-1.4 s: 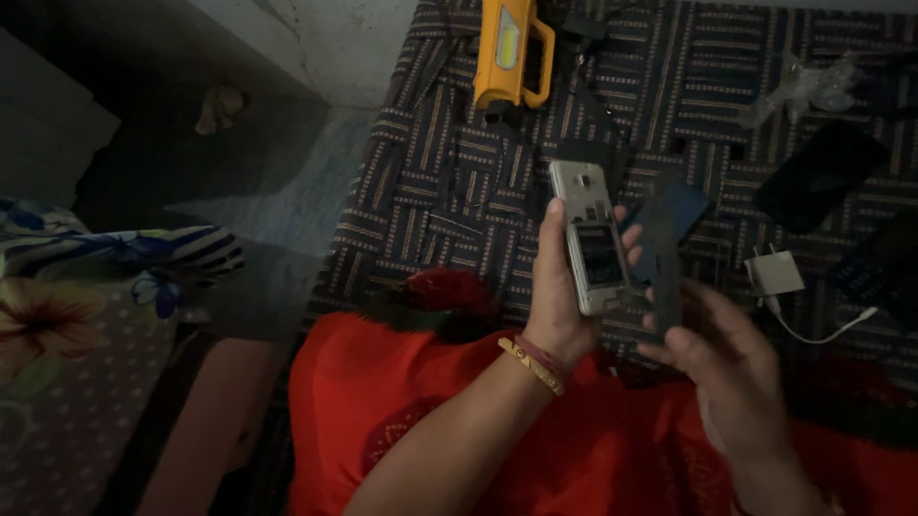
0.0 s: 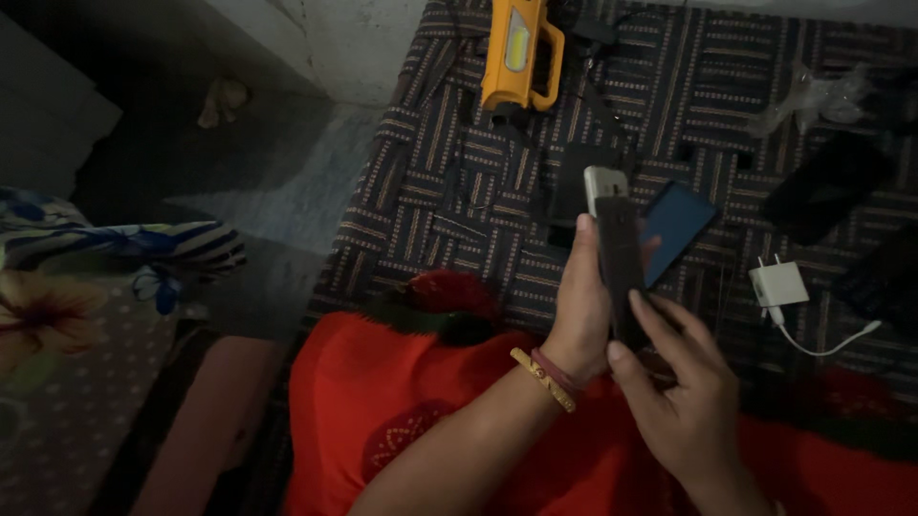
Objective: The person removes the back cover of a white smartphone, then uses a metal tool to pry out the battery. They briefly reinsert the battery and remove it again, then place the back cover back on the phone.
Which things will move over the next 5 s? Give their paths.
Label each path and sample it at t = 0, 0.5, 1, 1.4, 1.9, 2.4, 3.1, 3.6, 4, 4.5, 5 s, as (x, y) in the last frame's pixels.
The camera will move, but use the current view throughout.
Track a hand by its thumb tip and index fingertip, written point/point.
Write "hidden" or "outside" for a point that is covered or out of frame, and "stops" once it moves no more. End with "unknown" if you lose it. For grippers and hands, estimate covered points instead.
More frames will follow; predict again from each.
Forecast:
white smartphone: (608, 236) (608, 244) (656, 265) (641, 258) (649, 257) (655, 256) (679, 294) (677, 302) (676, 302) (677, 296) (722, 311)
grey phone back cover: (621, 272) (620, 274) (671, 245) (652, 261) (656, 257) (661, 255) (680, 295) (678, 304) (678, 303) (678, 298) (721, 318)
left hand: (578, 221)/(634, 216) (570, 221)/(629, 217) (634, 250)/(675, 233) (615, 236)/(658, 215) (622, 236)/(662, 210) (656, 253)/(679, 239) (657, 249)/(676, 246) (647, 244)/(678, 253) (657, 246)/(678, 250) (662, 258)/(679, 257) (707, 296)/(712, 285)
right hand: (614, 346)/(635, 298) (612, 344)/(638, 297) (647, 325)/(670, 277) (634, 347)/(654, 296) (638, 347)/(659, 296) (661, 326)/(667, 296) (693, 312)/(688, 293) (683, 320)/(682, 305) (685, 319)/(678, 305) (680, 323)/(673, 302) (768, 299)/(749, 286)

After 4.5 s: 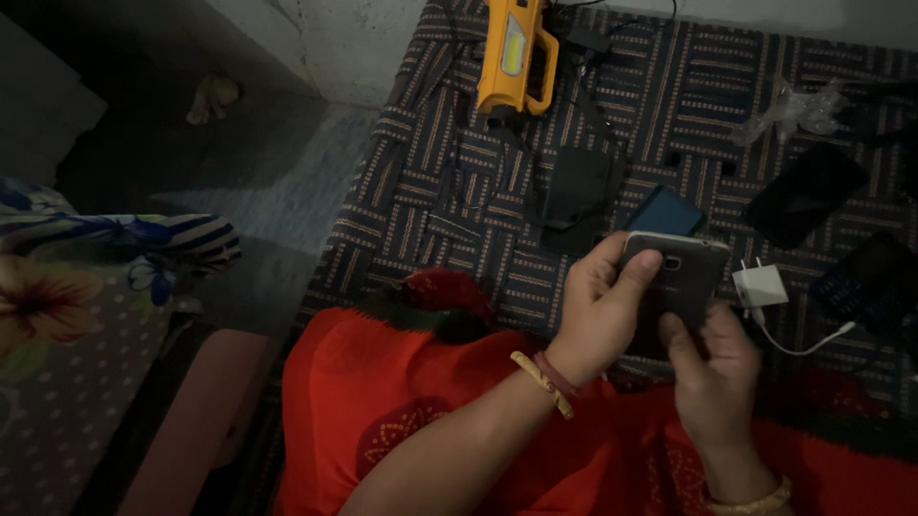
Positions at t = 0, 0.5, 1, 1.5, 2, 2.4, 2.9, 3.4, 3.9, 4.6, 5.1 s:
white smartphone: (668, 294) (711, 308) (730, 297) (719, 287) (712, 284) (686, 268) (602, 246) (619, 248) (625, 254) (589, 239) (619, 250)
grey phone back cover: (670, 295) (735, 309) (783, 292) (793, 291) (820, 287) (772, 269) (681, 280) (709, 299) (680, 301) (652, 264) (652, 264)
black Samsung battery: hidden hidden hidden hidden hidden hidden hidden (626, 270) (632, 281) (593, 254) (616, 278)
thin metal pry tool: (706, 282) (706, 282) (706, 282) (706, 282) (706, 282) (706, 282) (706, 282) (706, 282) (706, 282) (706, 282) (700, 311)
left hand: (655, 256)/(672, 256) (698, 294)/(702, 283) (716, 307)/(709, 290) (675, 278)/(682, 273) (696, 283)/(688, 263) (629, 221)/(637, 228) (541, 204)/(603, 184) (521, 191)/(622, 163) (536, 186)/(641, 183) (537, 195)/(602, 177) (561, 191)/(656, 181)
right hand: (671, 320)/(664, 299) (756, 296)/(737, 285) (764, 295)/(756, 295) (721, 295)/(730, 278) (727, 294)/(738, 276) (730, 292)/(737, 268) (704, 302)/(684, 286) (717, 288)/(701, 278) (681, 285)/(697, 261) (726, 324)/(758, 326) (709, 287)/(709, 269)

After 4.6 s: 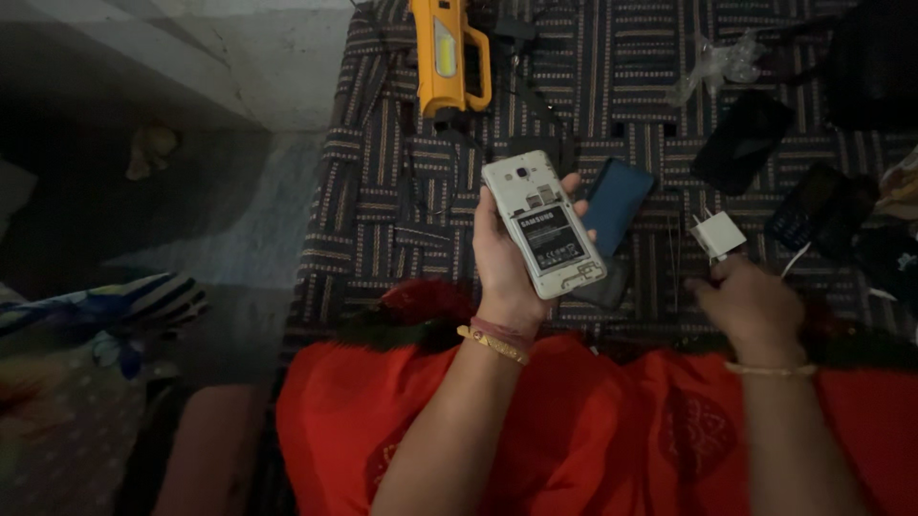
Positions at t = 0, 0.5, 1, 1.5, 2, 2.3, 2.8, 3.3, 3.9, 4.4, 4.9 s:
white smartphone: (544, 225) (571, 232) (595, 246) (637, 273) (637, 270) (631, 273) (605, 250) (627, 264) (621, 259) (639, 273) (620, 263)
black Samsung battery: (551, 239) (574, 260) (596, 276) (629, 304) (626, 300) (622, 302) (603, 274) (619, 295) (614, 286) (626, 302) (615, 293)
thin metal pry tool: (677, 277) (658, 265) (737, 218) (781, 251) (794, 248) (763, 231) (746, 215) (777, 225) (744, 219) (777, 217) (776, 232)
left hand: (486, 190)/(546, 162) (506, 184)/(594, 159) (530, 187)/(628, 185) (586, 212)/(672, 234) (598, 214)/(668, 239) (609, 218)/(654, 236) (561, 192)/(630, 204) (586, 206)/(656, 226) (587, 204)/(652, 226) (606, 218)/(659, 234) (573, 202)/(650, 219)
right hand: (690, 283)/(719, 279) (668, 251)/(666, 233) (739, 214)/(725, 218) (768, 238)/(739, 247) (731, 247)/(704, 257) (706, 235)/(683, 248) (720, 214)/(693, 236) (731, 223)/(703, 239) (733, 223)/(706, 258) (734, 225)/(701, 247) (761, 217)/(727, 244)

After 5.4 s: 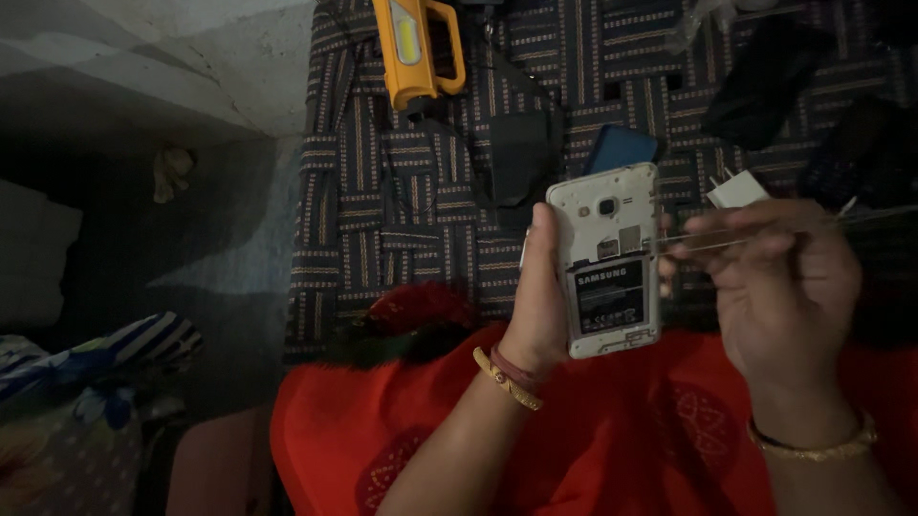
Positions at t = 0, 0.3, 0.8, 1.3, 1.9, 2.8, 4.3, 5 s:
white smartphone: (607, 261) (606, 259) (615, 272) (609, 261) (575, 244) (532, 232) (618, 285) (633, 313)
black Samsung battery: (610, 297) (608, 294) (611, 310) (627, 318) (646, 387) hidden (695, 290) (677, 299)
thin metal pry tool: (782, 229) (780, 257) (781, 239) (772, 216) (783, 188) (682, 277) hidden hidden
left hand: (534, 203)/(654, 220) (532, 207)/(643, 201) (548, 210)/(657, 219) (557, 213)/(639, 215) (495, 195)/(597, 173) (462, 198)/(528, 165) (654, 273)/(656, 205) (634, 263)/(681, 274)
right hand: (757, 222)/(730, 225) (746, 239)/(730, 245) (758, 231)/(736, 245) (747, 225)/(735, 260) (759, 208)/(729, 223) (639, 375)/(648, 360) (696, 301)/(725, 250) (707, 292)/(697, 272)

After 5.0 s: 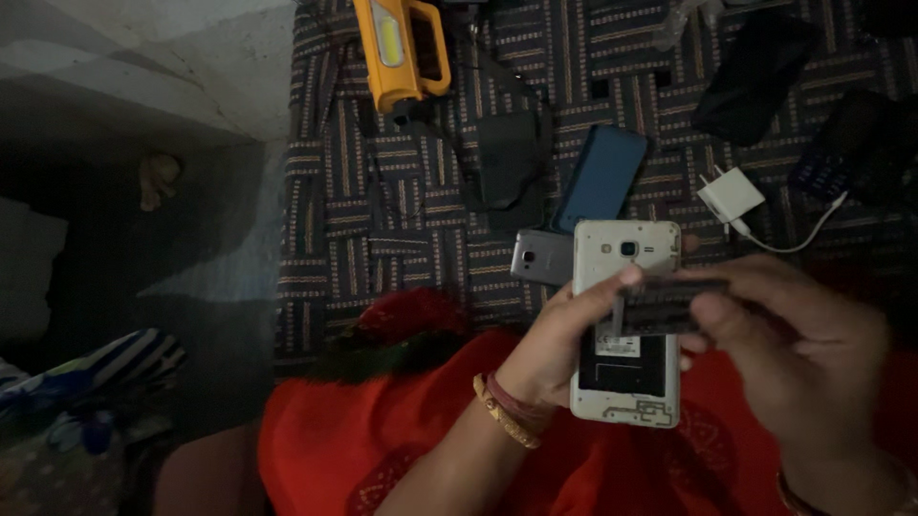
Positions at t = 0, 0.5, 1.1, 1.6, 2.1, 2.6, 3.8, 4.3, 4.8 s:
white smartphone: (625, 324) (633, 335) (624, 334) (620, 330) (628, 329) (633, 334) (635, 321) (606, 299) (599, 291)
black Samsung battery: (671, 307) (677, 310) (667, 304) (667, 310) (686, 321) (690, 330) (686, 314) (706, 289) (620, 322)
left hand: (626, 273)/(675, 282) (617, 263)/(684, 298) (606, 258)/(678, 294) (630, 275)/(676, 256) (660, 303)/(687, 279) (662, 313)/(687, 291) (664, 301)/(680, 298) (538, 228)/(643, 224) (522, 227)/(631, 219)
right hand: (702, 304)/(691, 281) (746, 284)/(728, 271) (745, 274)/(720, 252) (734, 283)/(733, 263) (755, 276)/(732, 273) (749, 280)/(732, 282) (766, 266)/(710, 272) (755, 279)/(749, 242) (657, 308)/(658, 276)

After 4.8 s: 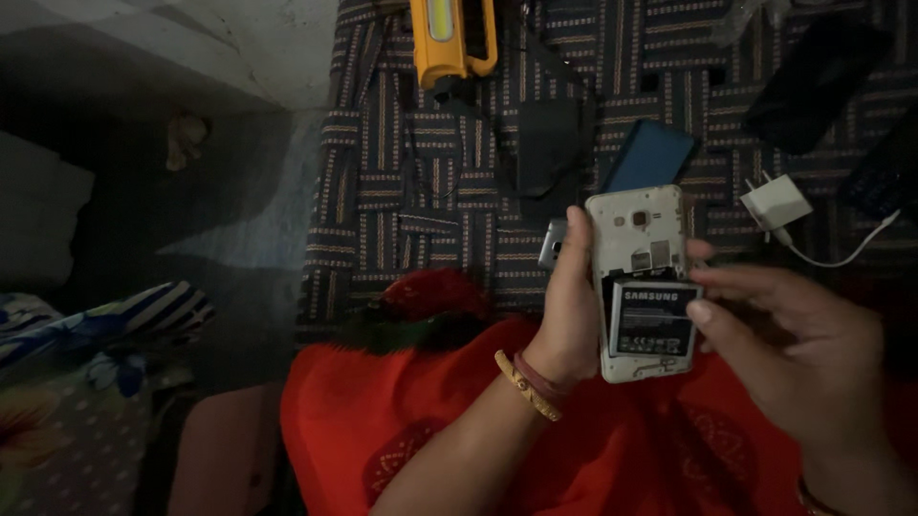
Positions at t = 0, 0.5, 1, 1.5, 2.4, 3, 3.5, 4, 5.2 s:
white smartphone: (641, 284) (633, 279) (634, 279) (638, 284) (637, 275) (657, 290) (662, 293) (650, 289) (618, 251)
black Samsung battery: (654, 320) (642, 305) (639, 306) (644, 311) (644, 309) (654, 326) (659, 331) (654, 322) (632, 282)
left hand: (569, 212)/(680, 215) (559, 208)/(677, 219) (570, 208)/(679, 233) (576, 211)/(676, 221) (555, 207)/(677, 212) (588, 226)/(693, 245) (595, 238)/(693, 251) (584, 236)/(678, 239) (578, 215)/(653, 201)
right hand: (700, 306)/(705, 273) (656, 339)/(670, 256) (650, 357)/(660, 260) (689, 300)/(682, 274) (706, 291)/(714, 260) (717, 285)/(676, 248) (705, 286)/(669, 252) (697, 278)/(678, 249) (619, 315)/(640, 259)

